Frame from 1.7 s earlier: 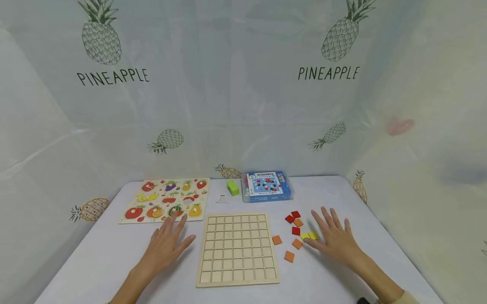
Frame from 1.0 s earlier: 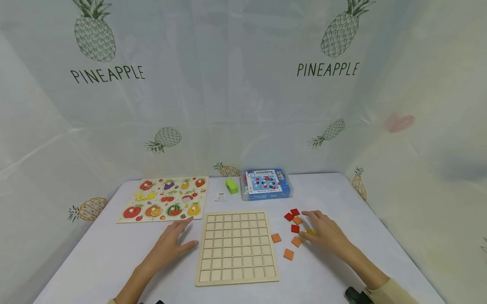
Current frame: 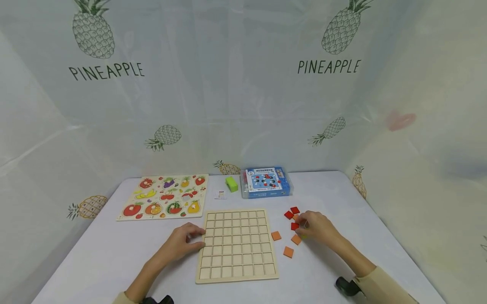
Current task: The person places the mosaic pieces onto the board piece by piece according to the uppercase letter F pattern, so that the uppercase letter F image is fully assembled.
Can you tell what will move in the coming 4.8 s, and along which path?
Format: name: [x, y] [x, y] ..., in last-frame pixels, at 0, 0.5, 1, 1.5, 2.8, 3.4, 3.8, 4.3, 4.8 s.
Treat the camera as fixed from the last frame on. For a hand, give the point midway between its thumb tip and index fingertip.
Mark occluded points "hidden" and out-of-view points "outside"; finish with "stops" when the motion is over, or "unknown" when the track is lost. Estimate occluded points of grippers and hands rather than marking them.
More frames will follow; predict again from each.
red square tile: [294, 226] [294, 225] [291, 223] [282, 219] [258, 219] [245, 222] stops
right hand: [299, 231] [298, 232] [296, 228] [286, 224] [260, 223] [247, 226] [246, 226] [246, 225] [267, 218]

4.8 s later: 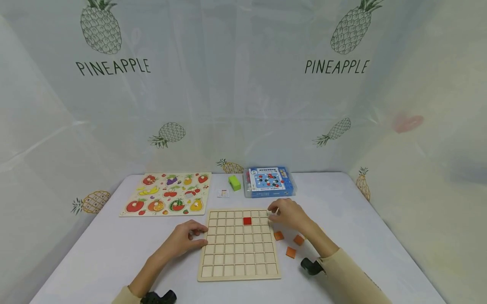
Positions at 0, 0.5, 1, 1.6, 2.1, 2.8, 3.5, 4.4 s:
red square tile: [297, 211] [297, 211] [297, 211] [298, 211] [298, 211] [296, 208] [283, 212] [260, 215]
right hand: [271, 218] [298, 213] [302, 212] [301, 214] [301, 214] [298, 212] [284, 215] [260, 220]

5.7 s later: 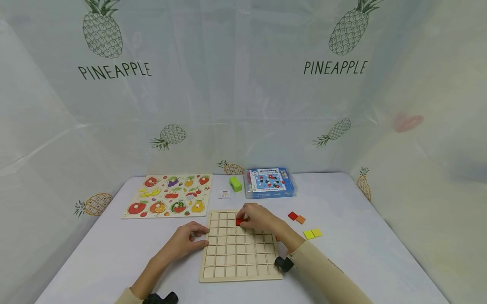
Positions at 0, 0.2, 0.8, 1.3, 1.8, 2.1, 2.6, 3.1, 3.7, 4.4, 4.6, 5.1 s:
red square tile: [293, 215] [293, 215] [293, 215] [293, 215] [293, 215] [293, 215] [293, 215] [291, 215] [282, 212] [260, 214] [253, 215] [240, 219]
right hand: [239, 225] [239, 225] [251, 219] [279, 216] [293, 219] [294, 220] [294, 220] [292, 218] [283, 215] [260, 216] [253, 218] [239, 222]

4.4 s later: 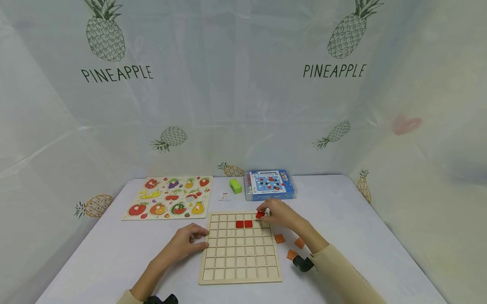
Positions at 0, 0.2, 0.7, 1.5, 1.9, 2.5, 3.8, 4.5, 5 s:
red square tile: [259, 215] [253, 216] [239, 220] [231, 224] stops
right hand: [260, 218] [253, 220] [239, 223] [230, 226] [230, 227] [236, 224] [282, 240] [284, 243] [285, 243]

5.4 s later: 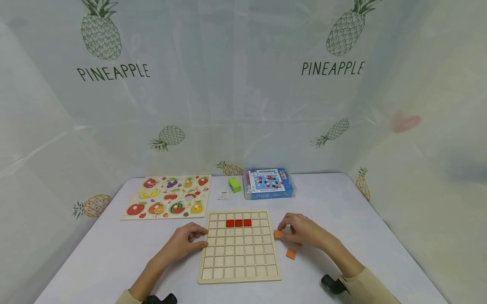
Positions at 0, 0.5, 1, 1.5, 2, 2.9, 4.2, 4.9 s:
orange square tile: [278, 234] [264, 231] [247, 228] [235, 232] [231, 232] stops
right hand: [282, 238] [268, 234] [250, 231] [237, 235] [232, 234] [232, 234] [298, 223] [301, 225]

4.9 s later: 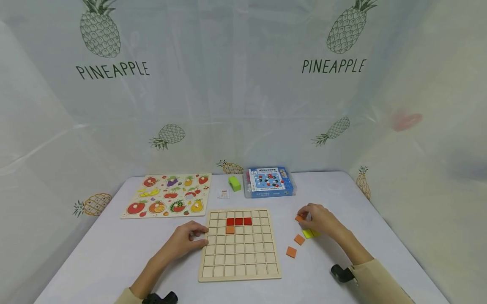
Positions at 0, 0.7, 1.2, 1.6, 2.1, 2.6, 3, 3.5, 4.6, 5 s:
orange square tile: [300, 219] [298, 218] [294, 218] [285, 219] [264, 225] [243, 233] [233, 238] stops
right hand: [301, 223] [300, 222] [296, 222] [287, 223] [265, 229] [243, 236] [232, 240] [229, 242] [252, 236] [278, 242]

